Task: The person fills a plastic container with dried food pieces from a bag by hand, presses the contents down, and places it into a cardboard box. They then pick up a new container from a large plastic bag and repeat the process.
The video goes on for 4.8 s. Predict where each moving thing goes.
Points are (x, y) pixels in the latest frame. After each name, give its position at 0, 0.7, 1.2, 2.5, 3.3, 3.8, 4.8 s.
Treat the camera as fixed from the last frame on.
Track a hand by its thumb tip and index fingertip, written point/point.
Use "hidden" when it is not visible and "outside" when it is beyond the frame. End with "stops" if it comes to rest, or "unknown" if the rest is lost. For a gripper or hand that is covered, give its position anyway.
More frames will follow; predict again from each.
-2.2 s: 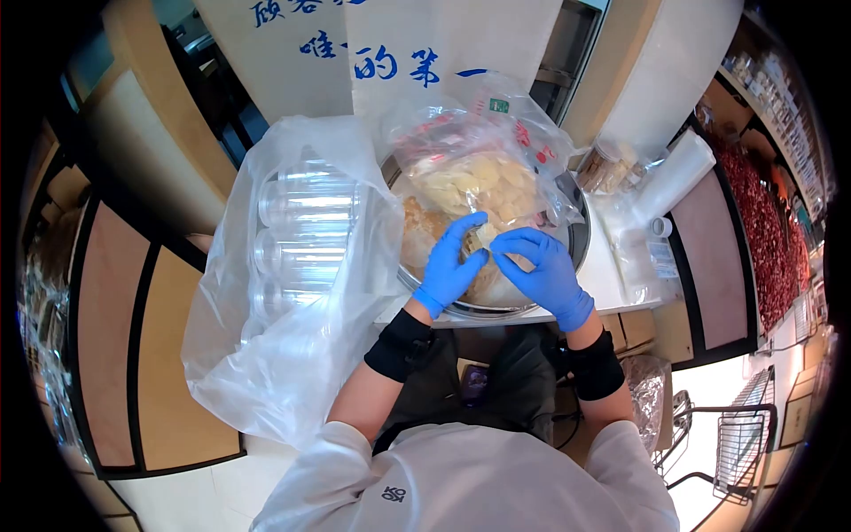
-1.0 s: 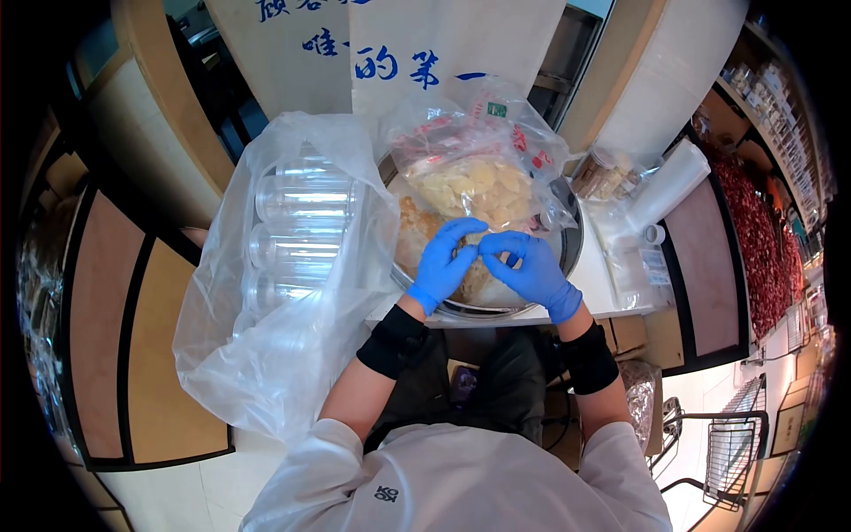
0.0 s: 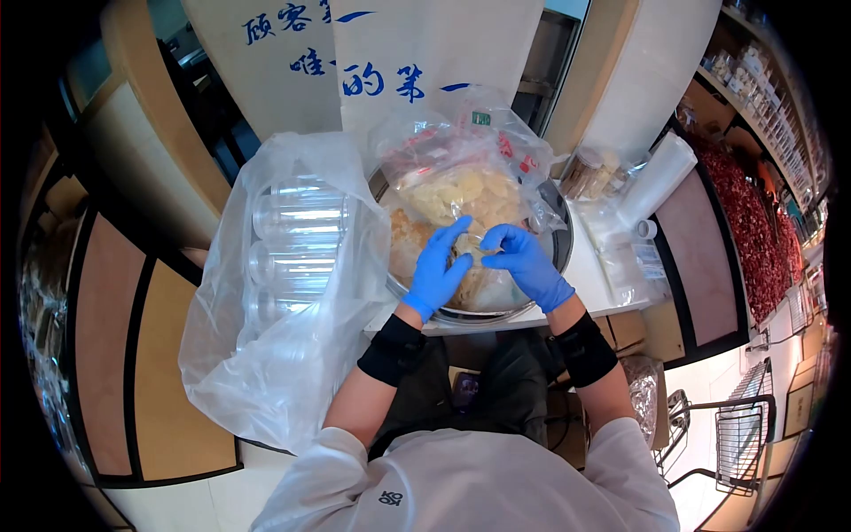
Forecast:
left hand: (468, 254)/(468, 224) (461, 249)/(461, 220) (458, 249)/(463, 226) (443, 233)/(447, 229) unknown
right hand: (484, 259)/(487, 242) (479, 258)/(477, 214) (520, 238)/(514, 234) (512, 232)/(515, 224) (502, 218)/(503, 205) (484, 237)/(485, 223) (473, 257)/(475, 236)

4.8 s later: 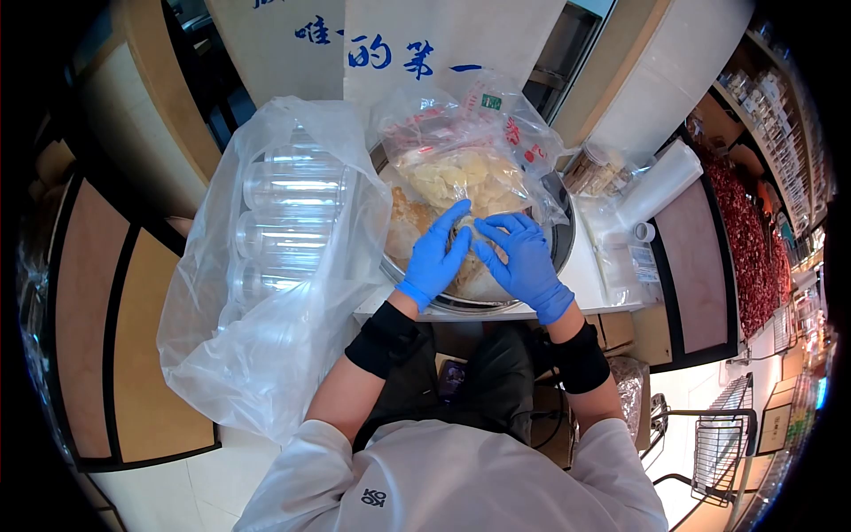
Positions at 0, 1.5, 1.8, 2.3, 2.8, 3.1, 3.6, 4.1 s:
left hand: (467, 228)/(465, 204) (464, 230)/(465, 211) (462, 229)/(465, 208) (462, 225)/(458, 207) (453, 219)/(456, 200) (460, 228)/(464, 212) (458, 221)/(468, 209) (460, 217)/(467, 207)
right hand: (478, 243)/(481, 222) (469, 265)/(479, 236) (494, 249)/(499, 225) (501, 228)/(503, 216) (500, 224)/(503, 219) (534, 214)/(536, 210) (487, 217)/(477, 210) (486, 229)/(477, 217)

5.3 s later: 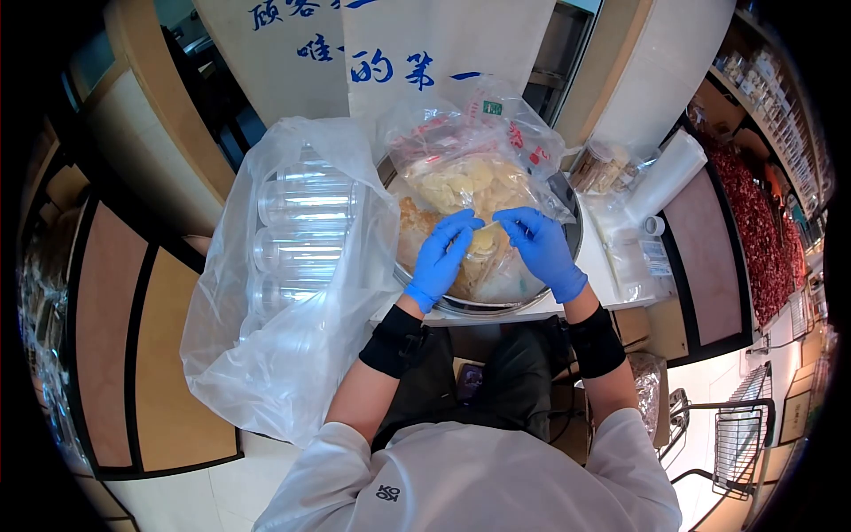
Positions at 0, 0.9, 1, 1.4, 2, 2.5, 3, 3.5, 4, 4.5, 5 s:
left hand: (468, 230)/(475, 218) (482, 247)/(478, 219) (486, 249)/(480, 219) (473, 235)/(467, 213) (461, 228)/(465, 213) (460, 228)/(470, 215) (465, 233)/(477, 218) (460, 238)/(477, 216) (439, 219)/(433, 223) (416, 221)/(417, 210) (423, 251)/(424, 235)
right hand: (506, 222)/(500, 213) (498, 231)/(495, 223) (500, 228)/(496, 219) (505, 235)/(500, 227) (489, 245)/(493, 233) (491, 247)/(493, 236) (486, 247)/(485, 233) (488, 245)/(488, 228) (530, 235)/(531, 234) (516, 243)/(524, 234) (511, 256)/(513, 258)

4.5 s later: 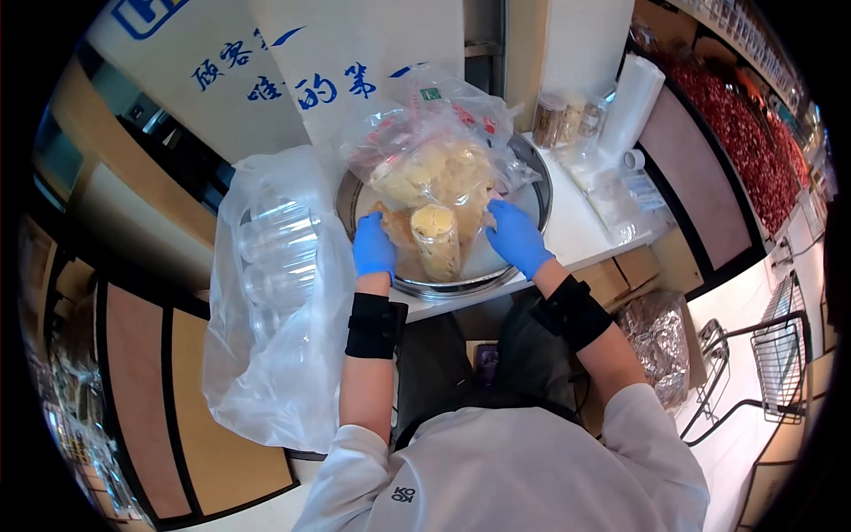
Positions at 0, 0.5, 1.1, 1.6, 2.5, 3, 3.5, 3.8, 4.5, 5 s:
round clear jar lid: hidden hidden hidden (363, 201) (385, 210) (398, 211) (389, 220) (412, 211) (433, 213) (425, 219)
left hand: (383, 222)/(381, 211) (402, 247)/(399, 232) (380, 206)/(376, 200) (377, 201)/(346, 185) (396, 202)/(378, 183) (411, 205)/(395, 182) (398, 237)/(386, 209) (428, 216)/(400, 186) (452, 230)/(409, 184) (455, 233)/(401, 193)
right hand: (483, 215)/(490, 204) (482, 230)/(485, 231) (491, 226)/(497, 226) (553, 280)/(556, 274) (531, 355)/(530, 331) (517, 365)/(515, 343) (510, 363)/(508, 340) (513, 238)/(510, 220) (430, 218)/(432, 177) (425, 241)/(417, 203)

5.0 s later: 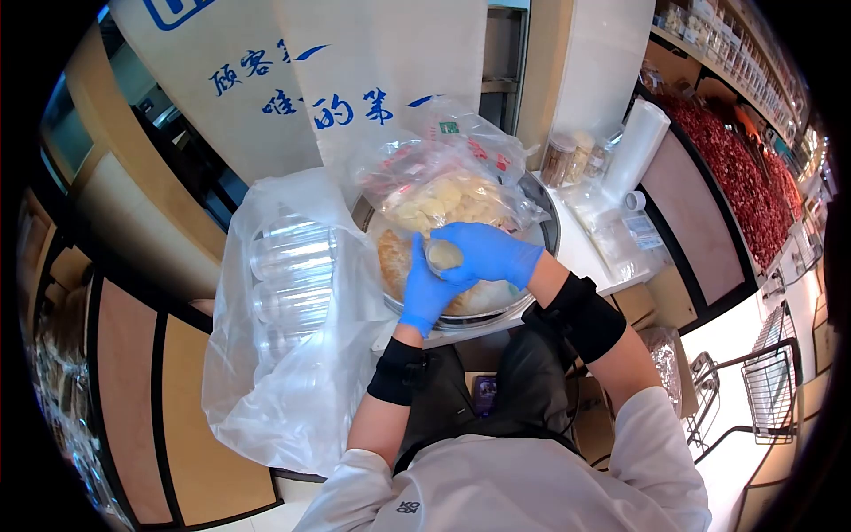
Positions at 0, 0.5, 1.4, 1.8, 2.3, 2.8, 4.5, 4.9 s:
clear plastic jar of dried slices: (445, 270) (447, 267) (450, 261) (455, 267) (454, 267) (447, 274) (585, 165) (734, 211)
round clear jar lid: (444, 253) (438, 252) (445, 249) hidden hidden hidden (584, 205) (721, 251)
left hand: (471, 268)/(420, 226) (468, 276)/(450, 246) (471, 281)/(461, 257) (471, 286)/(463, 259) (471, 288)/(460, 253) (468, 283)/(459, 253) (459, 268)/(432, 235) (469, 277)/(447, 245)
right hand: (443, 274)/(435, 237) (432, 267)/(430, 233) (438, 249)/(441, 236) (436, 248)/(427, 205) (437, 243)/(422, 199) (432, 269)/(416, 222) (592, 176)/(559, 175) (744, 232)/(715, 204)

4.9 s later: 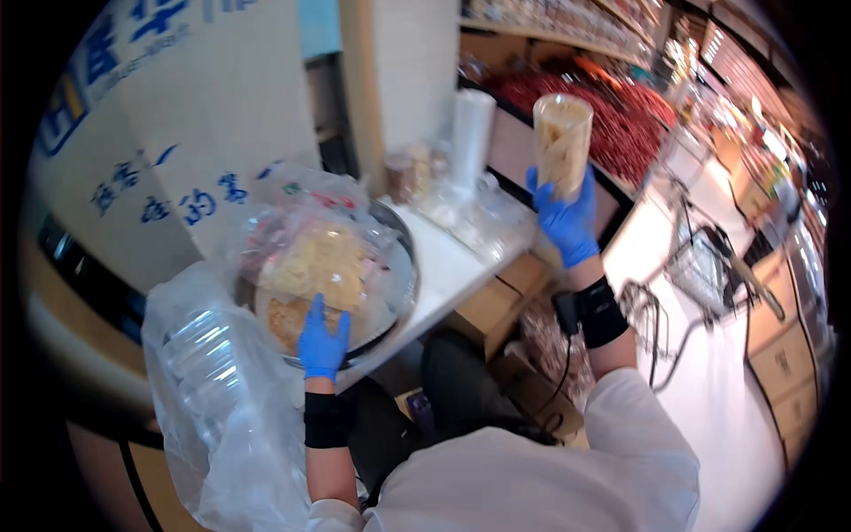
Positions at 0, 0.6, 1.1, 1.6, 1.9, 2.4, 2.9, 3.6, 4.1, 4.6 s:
clear plastic jar of dried slices: (561, 149) (660, 379) (654, 442) (574, 239) (447, 207) (404, 193) (394, 193) stops
round clear jar lid: (562, 190) (667, 396) (654, 459) (610, 243) (457, 188) (402, 178) (393, 178) stops
left hand: (345, 314)/(316, 293) (338, 314)/(326, 307) (337, 310)/(328, 314) (342, 311)/(335, 314) (348, 314)/(336, 313) (349, 313)/(336, 313) (341, 312)/(333, 326) (313, 341)/(299, 334) outside/(239, 521) (167, 368)/(168, 340)
right hand: (582, 162)/(541, 152) (677, 381)/(671, 375) (658, 446)/(661, 442) (598, 234)/(606, 223) (441, 204)/(456, 177) (396, 189)/(405, 163) (365, 246)/(380, 249) (351, 294)/(342, 271) (358, 303)/(347, 281) (359, 296)/(350, 274)

